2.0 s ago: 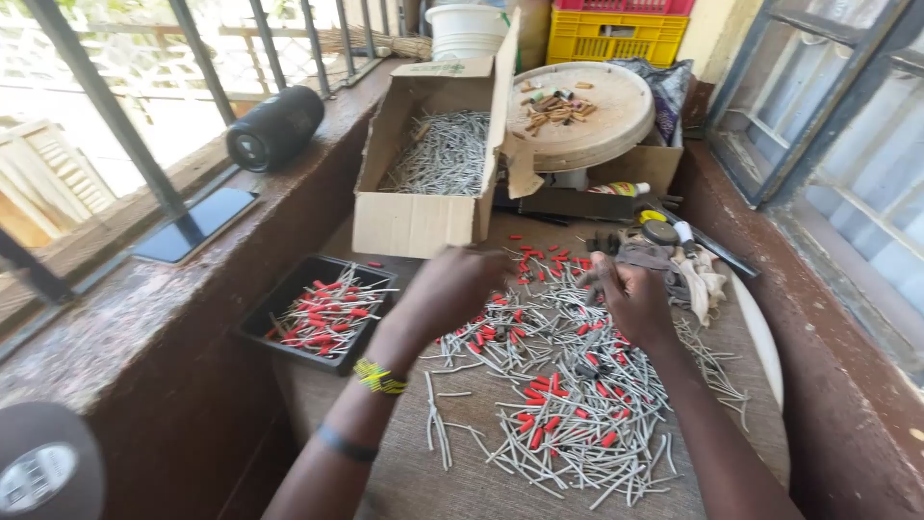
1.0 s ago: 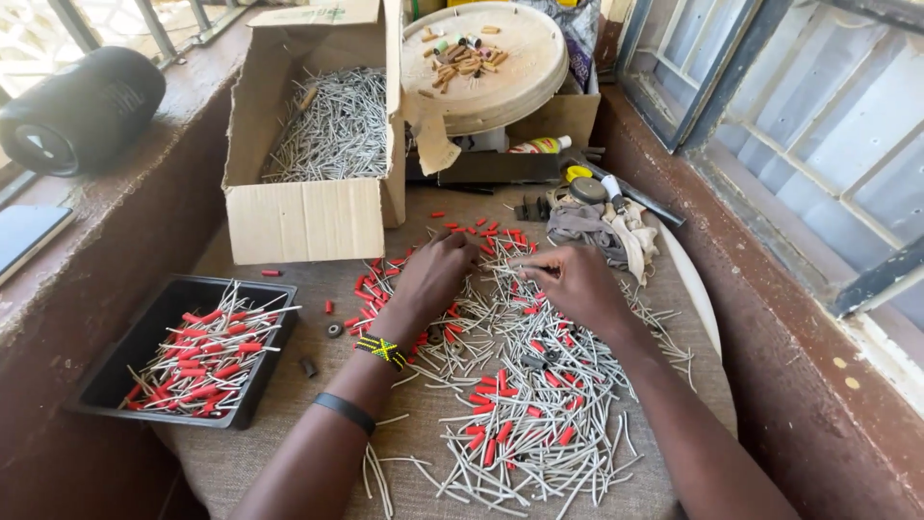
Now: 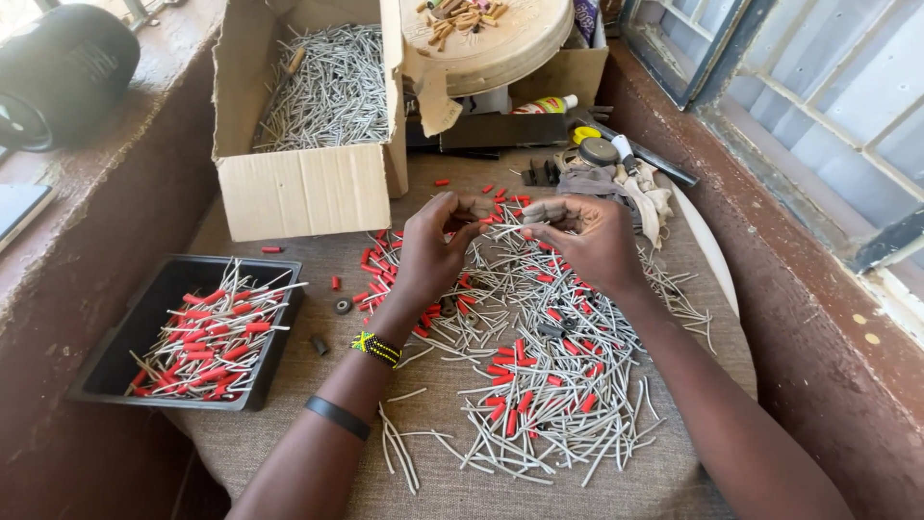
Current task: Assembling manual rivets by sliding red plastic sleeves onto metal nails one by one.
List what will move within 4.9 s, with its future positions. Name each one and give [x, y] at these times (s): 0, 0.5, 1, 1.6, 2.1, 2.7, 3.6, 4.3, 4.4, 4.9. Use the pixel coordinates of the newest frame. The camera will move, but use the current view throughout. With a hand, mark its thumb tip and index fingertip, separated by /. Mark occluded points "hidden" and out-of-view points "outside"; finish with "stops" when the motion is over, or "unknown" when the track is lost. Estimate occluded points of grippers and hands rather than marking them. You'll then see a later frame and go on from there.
red plastic sleeve: [485, 222] [497, 222] [494, 218] [498, 216] [501, 214] [499, 210] [496, 206] [254, 229] hidden hidden
grey metal nail: [510, 227] [519, 214] [517, 215] [500, 223] [524, 210] [519, 204] [504, 196] [273, 217] hidden hidden
left hand: [487, 224]/[482, 211] [494, 224]/[488, 213] [497, 219]/[493, 200] [509, 232]/[519, 225] [499, 220]/[505, 208] [499, 217]/[503, 206] [499, 213]/[500, 203] [244, 237]/[261, 229] [152, 301]/[169, 287] [447, 247]/[471, 241]
right hand: [525, 224]/[528, 202] [541, 204]/[546, 192] [537, 211]/[542, 205] [523, 221]/[527, 217] [551, 195]/[546, 188] [543, 204]/[537, 199] [534, 218]/[522, 205] [523, 255]/[523, 233] [519, 283]/[514, 247] [544, 244]/[539, 234]

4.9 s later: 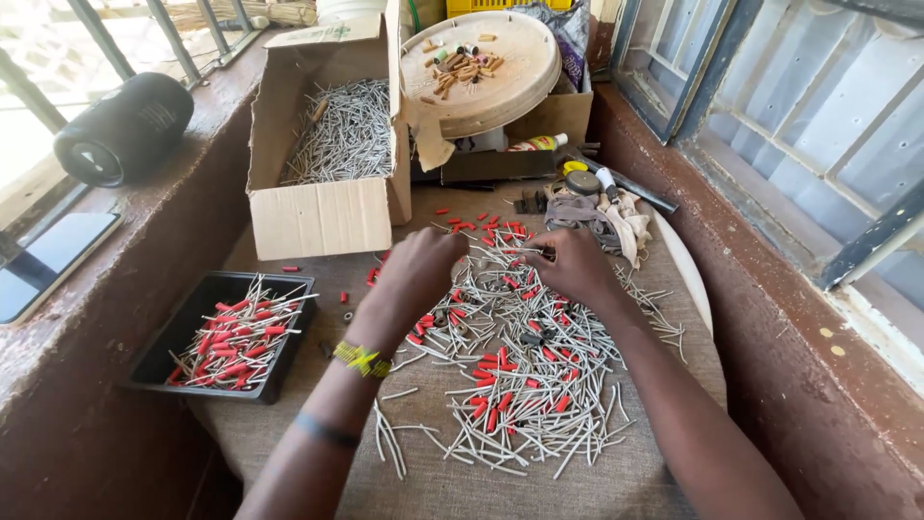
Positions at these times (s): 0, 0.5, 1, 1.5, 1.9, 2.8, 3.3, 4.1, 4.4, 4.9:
red plastic sleeve: hidden hidden [477, 249] [475, 240] [477, 236] [482, 244] [476, 233] [469, 232] [464, 227] [484, 239]
grey metal nail: hidden [502, 241] [494, 239] [498, 243] [500, 234] [497, 243] [492, 233] [485, 234] [482, 227] [497, 241]
left hand: [441, 266]/[461, 261] [441, 248]/[456, 242] [477, 253]/[479, 231] [473, 241]/[471, 233] [475, 238]/[469, 233] [478, 238]/[479, 234] [471, 230]/[465, 220] [466, 227]/[460, 220] [459, 222]/[456, 215] [481, 238]/[475, 224]
right hand: [526, 263]/[522, 254] [526, 248]/[513, 241] [513, 250]/[507, 241] [520, 250]/[513, 237] [524, 243]/[518, 236] [505, 243]/[501, 245] [508, 236]/[505, 230] [489, 288]/[487, 284] [496, 267]/[490, 258] [514, 234]/[505, 227]

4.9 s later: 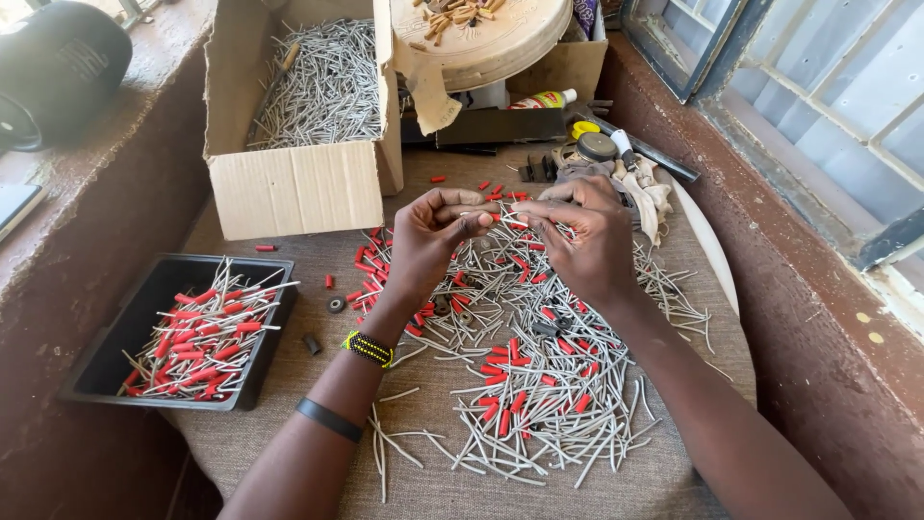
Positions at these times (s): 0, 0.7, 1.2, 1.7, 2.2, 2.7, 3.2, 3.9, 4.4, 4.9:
red plastic sleeve: [494, 217] [498, 208] [501, 210] [498, 213] [495, 219] [497, 214] [497, 221] [501, 223] [437, 222] hidden
grey metal nail: [510, 220] [481, 211] [514, 210] [485, 215] [480, 220] [478, 216] [475, 223] [479, 224] [409, 221] hidden
left hand: [492, 217]/[483, 199] [501, 214]/[481, 196] [502, 218]/[480, 198] [497, 217]/[476, 202] [493, 219]/[467, 216] [493, 218]/[462, 212] [500, 225]/[461, 220] [497, 229]/[461, 223] [439, 229]/[413, 201] [195, 383]/[194, 364]
right hand: [530, 212]/[520, 204] [525, 218]/[525, 204] [532, 207]/[530, 202] [523, 214]/[522, 207] [521, 219]/[517, 211] [527, 216]/[523, 203] [525, 220]/[523, 219] [520, 222]/[519, 214] [517, 205]/[513, 207] [513, 220]/[508, 231]

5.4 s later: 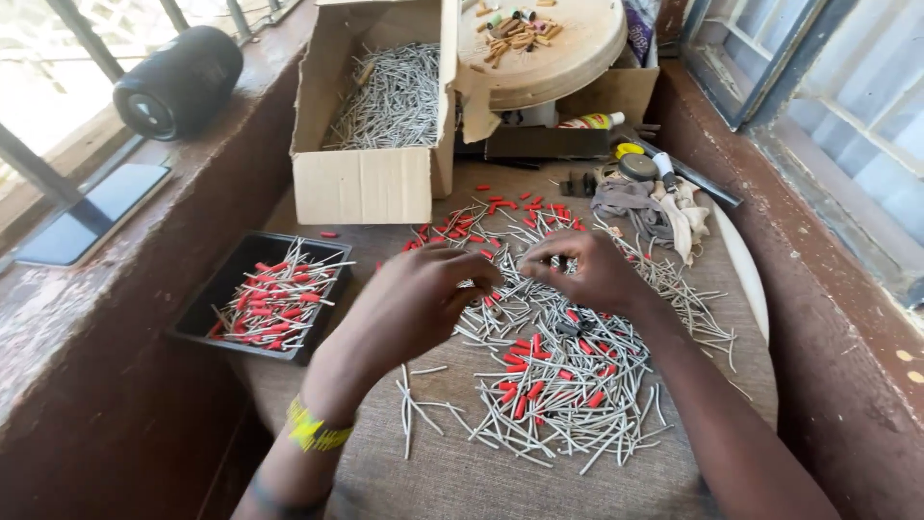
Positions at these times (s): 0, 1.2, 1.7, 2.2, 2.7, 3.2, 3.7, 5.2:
left hand: [481, 293]/[489, 290] [473, 239]/[488, 239] [488, 288]/[497, 293] [492, 297]/[501, 296] [498, 298]/[500, 293] [508, 271]/[508, 267] [517, 247]/[519, 235] [525, 240]/[526, 215]
right hand: [525, 268]/[525, 266] [513, 298]/[514, 280] [517, 298]/[524, 296] [519, 290]/[523, 286] [534, 259]/[523, 250] [538, 243]/[532, 230] [548, 230]/[543, 222] [542, 237]/[538, 234]

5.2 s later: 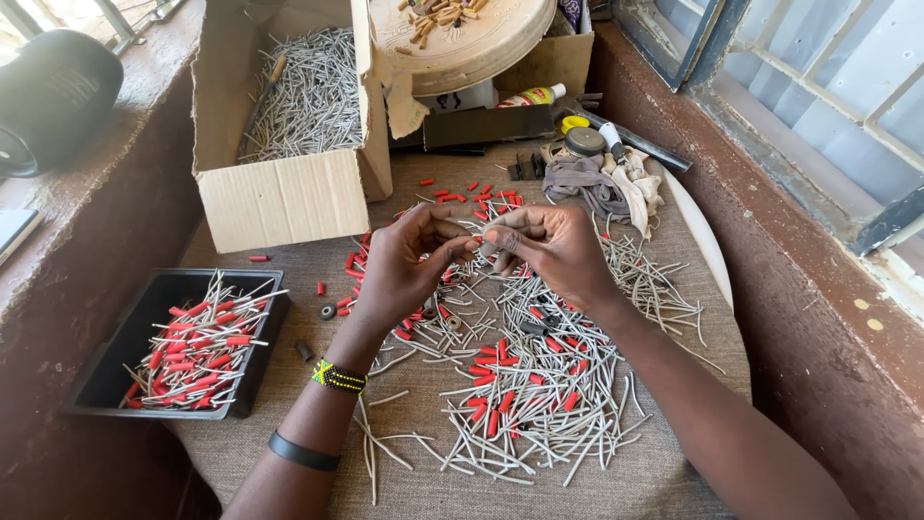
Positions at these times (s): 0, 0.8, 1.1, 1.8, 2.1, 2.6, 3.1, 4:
red plastic sleeve: [476, 240] [469, 228] [465, 224] [473, 235] [475, 230] [453, 216] [441, 207] [468, 221]
grey metal nail: [482, 235] [480, 227] [478, 220] [484, 234] [486, 225] [465, 209] [454, 199] [483, 215]
left hand: [473, 241]/[470, 213] [463, 229]/[468, 223] [458, 227]/[461, 217] [471, 238]/[471, 227] [474, 234]/[473, 227] [452, 218]/[451, 209] [438, 212]/[441, 195] [465, 227]/[467, 216]
right hand: [491, 235]/[486, 231] [505, 210]/[503, 219] [501, 217]/[492, 204] [497, 226]/[490, 224] [492, 220]/[490, 215] [480, 242]/[483, 229] [483, 305]/[483, 290] [498, 220]/[490, 207]

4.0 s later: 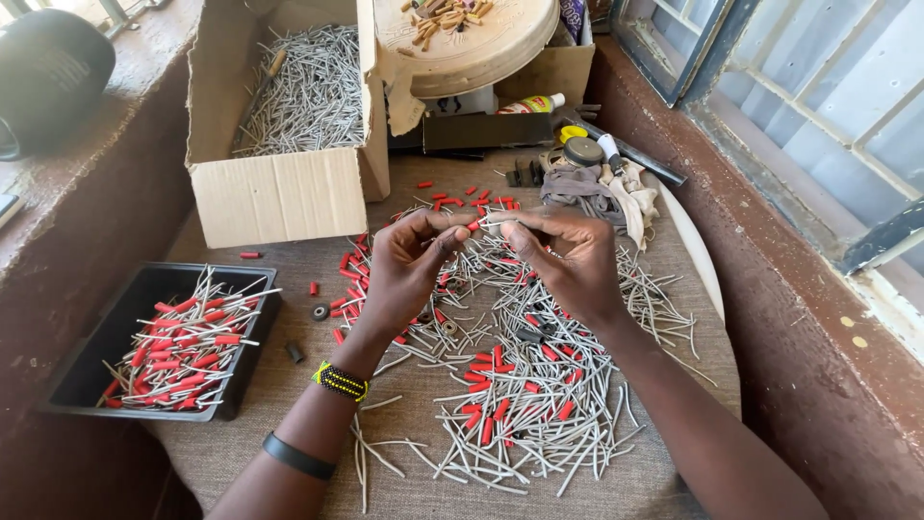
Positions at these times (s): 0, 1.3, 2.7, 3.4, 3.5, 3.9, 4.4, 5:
red plastic sleeve: [474, 227] [480, 234] [61, 371] hidden hidden hidden hidden hidden
grey metal nail: [489, 221] [490, 232] [77, 353] hidden hidden hidden hidden hidden
left hand: [471, 233]/[472, 221] [485, 239]/[481, 231] [79, 367]/[63, 345] [378, 303]/[416, 287] [418, 276]/[440, 270] [443, 262]/[449, 257] [454, 241]/[458, 235] [425, 254]/[452, 233]
right hand: [506, 227]/[497, 213] [498, 229]/[496, 223] [475, 258]/[466, 254] [477, 284]/[465, 267] [489, 273]/[476, 258] [486, 288]/[491, 257] [495, 258]/[498, 266] [513, 241]/[505, 234]

